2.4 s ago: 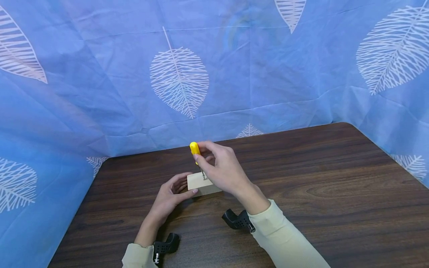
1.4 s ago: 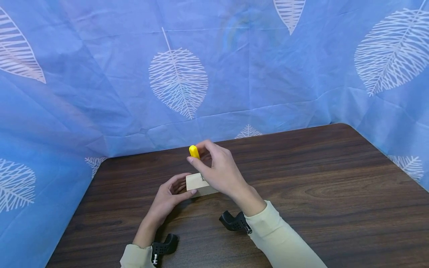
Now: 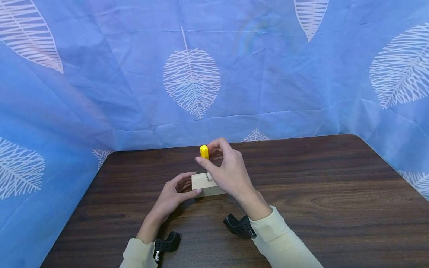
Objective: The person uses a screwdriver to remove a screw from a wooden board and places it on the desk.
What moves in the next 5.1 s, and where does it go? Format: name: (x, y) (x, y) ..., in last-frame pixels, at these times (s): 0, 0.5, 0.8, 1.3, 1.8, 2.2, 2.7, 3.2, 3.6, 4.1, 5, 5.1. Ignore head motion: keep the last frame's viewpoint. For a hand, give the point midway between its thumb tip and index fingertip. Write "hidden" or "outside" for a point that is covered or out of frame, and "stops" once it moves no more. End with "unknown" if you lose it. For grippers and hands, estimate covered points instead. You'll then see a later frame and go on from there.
yellow-handled screwdriver: (205, 159) (206, 156) (208, 154) (206, 157) (209, 155) (207, 156) (209, 155) (210, 154) (214, 153) (211, 155) stops
right hand: (206, 155) (206, 153) (207, 151) (204, 154) (208, 150) (205, 152) (210, 148) (212, 147) (215, 147) (207, 149) stops

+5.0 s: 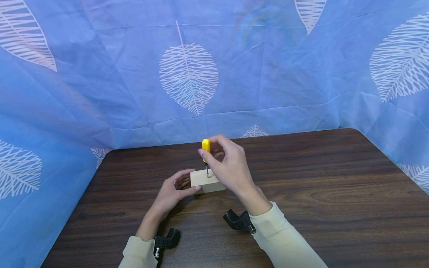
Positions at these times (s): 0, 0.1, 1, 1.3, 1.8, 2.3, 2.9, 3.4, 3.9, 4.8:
yellow-handled screwdriver: (206, 154) (207, 153) (253, 161) (269, 190) (289, 191) (289, 194) (286, 193) stops
small metal screw: (208, 175) (208, 175) (205, 175) (205, 175) (205, 175) (205, 175) (205, 175) (205, 175) (205, 174) (243, 175)
right hand: (206, 148) (206, 148) (254, 151) (269, 174) (288, 176) (287, 179) (285, 170) (218, 173) (209, 175) (249, 175)

